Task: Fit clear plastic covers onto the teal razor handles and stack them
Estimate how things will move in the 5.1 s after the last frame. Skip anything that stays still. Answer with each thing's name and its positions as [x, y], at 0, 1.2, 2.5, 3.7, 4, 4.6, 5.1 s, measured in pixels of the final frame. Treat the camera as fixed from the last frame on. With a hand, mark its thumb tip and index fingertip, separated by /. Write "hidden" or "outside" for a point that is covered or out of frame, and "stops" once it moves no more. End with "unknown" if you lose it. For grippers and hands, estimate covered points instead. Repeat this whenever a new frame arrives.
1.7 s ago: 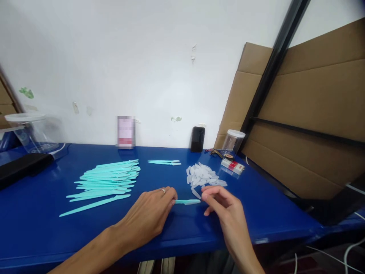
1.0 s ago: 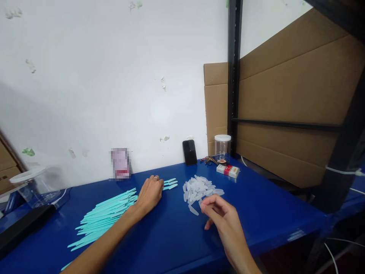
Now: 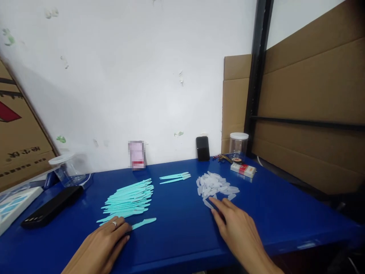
teal razor handle: [140, 224] [187, 210] [192, 221] [182, 174] [183, 173] [174, 177] [174, 177]
teal razor handle: hidden [121, 218] [121, 218] [121, 218] [121, 218] [121, 221] [130, 230]
clear plastic cover: [208, 204] [211, 205] [202, 216] [186, 173] stops
clear plastic cover: hidden [215, 199] [215, 199] [215, 199] [215, 199] [218, 209] [215, 215]
left hand: [131, 235]/[131, 240] [175, 212]/[181, 217] [182, 225]/[188, 231] [175, 180]/[180, 182] [175, 178]/[179, 178] [110, 230]/[121, 217] [124, 229]/[125, 238]
right hand: [216, 208]/[208, 200] [211, 205]/[212, 207] [201, 214]/[203, 222] [218, 202]/[212, 201] [218, 205]/[211, 204] [222, 211]/[218, 203] [220, 218]/[216, 213]

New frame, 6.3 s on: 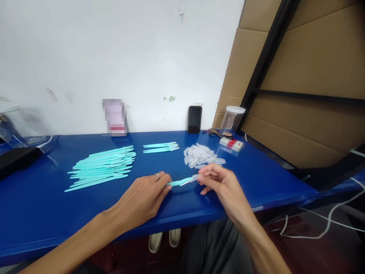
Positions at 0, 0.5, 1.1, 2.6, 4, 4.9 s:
teal razor handle: [180, 183] [180, 185] [166, 158] [171, 150] [166, 150] [167, 151]
clear plastic cover: [196, 177] [191, 182] [174, 156] [177, 149] [175, 149] [174, 150]
left hand: [170, 185]/[169, 190] [171, 188]/[171, 191] [159, 160]/[159, 161] [161, 149]/[167, 144] [161, 150]/[162, 143] [164, 152]/[166, 145]
right hand: [197, 176]/[200, 175] [193, 182]/[196, 181] [200, 171]/[199, 174] [205, 170]/[201, 173] stops

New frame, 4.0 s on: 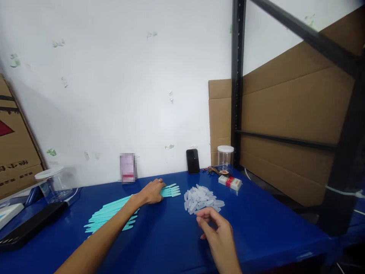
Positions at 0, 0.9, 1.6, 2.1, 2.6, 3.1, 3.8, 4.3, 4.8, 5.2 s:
teal razor handle: hidden hidden hidden hidden [105, 239] [101, 254] [171, 227] [172, 230] [174, 233] [174, 233]
clear plastic cover: hidden hidden hidden [217, 212] [220, 218] [223, 226] [191, 225] [193, 223] [191, 226] [195, 227]
left hand: [165, 196]/[166, 189] [168, 199]/[170, 190] [160, 201]/[167, 193] [139, 210]/[150, 196] [88, 254]/[101, 243] [98, 261]/[103, 265] [165, 227]/[170, 229] [173, 233]/[174, 237] [174, 236]/[176, 242] [175, 236]/[178, 243]
right hand: [198, 219]/[197, 221] [198, 219]/[197, 220] [199, 218]/[198, 221] [222, 205]/[220, 208] [216, 219]/[218, 219] [221, 232]/[218, 221] [191, 219]/[192, 225] [195, 218]/[194, 223] [190, 222]/[190, 226] [197, 220]/[197, 225]

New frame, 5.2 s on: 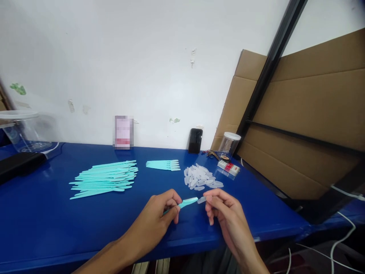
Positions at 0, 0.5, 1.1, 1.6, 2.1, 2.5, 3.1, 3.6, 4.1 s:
teal razor handle: [184, 203] [185, 204] [186, 207] [182, 207] [167, 175] [168, 173] [168, 174] [172, 174] [172, 170]
clear plastic cover: [202, 200] [198, 196] [197, 203] [189, 206] [174, 174] [173, 173] [173, 172] [178, 173] [177, 170]
left hand: [179, 205]/[181, 212] [179, 205]/[182, 213] [179, 209]/[182, 213] [176, 207]/[180, 205] [162, 176]/[165, 177] [162, 173]/[166, 174] [161, 173]/[165, 175] [164, 171]/[164, 177] [164, 169]/[162, 175]
right hand: [206, 194]/[203, 198] [205, 197]/[202, 199] [203, 201]/[198, 200] [195, 204]/[193, 199] unknown

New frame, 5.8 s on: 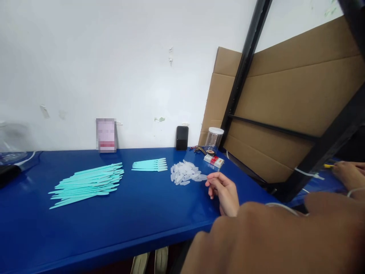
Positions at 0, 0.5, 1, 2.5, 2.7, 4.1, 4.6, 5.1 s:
teal razor handle: [80, 199] [80, 199] [80, 199] [90, 195] [144, 197] [166, 190] stops
clear plastic cover: [185, 183] [185, 183] [185, 183] [188, 183] [190, 191] hidden hidden [201, 182]
right hand: [211, 177]/[211, 178] [213, 176]/[211, 177] [211, 179]/[211, 179] [194, 190]/[187, 185] [197, 190]/[192, 190] unknown

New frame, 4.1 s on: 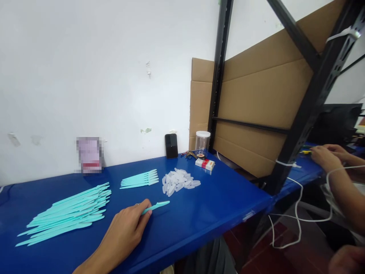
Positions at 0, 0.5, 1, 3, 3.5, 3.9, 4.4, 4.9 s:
clear plastic cover: hidden hidden [191, 191] [241, 222] [189, 189] [187, 191] [183, 194] [171, 200]

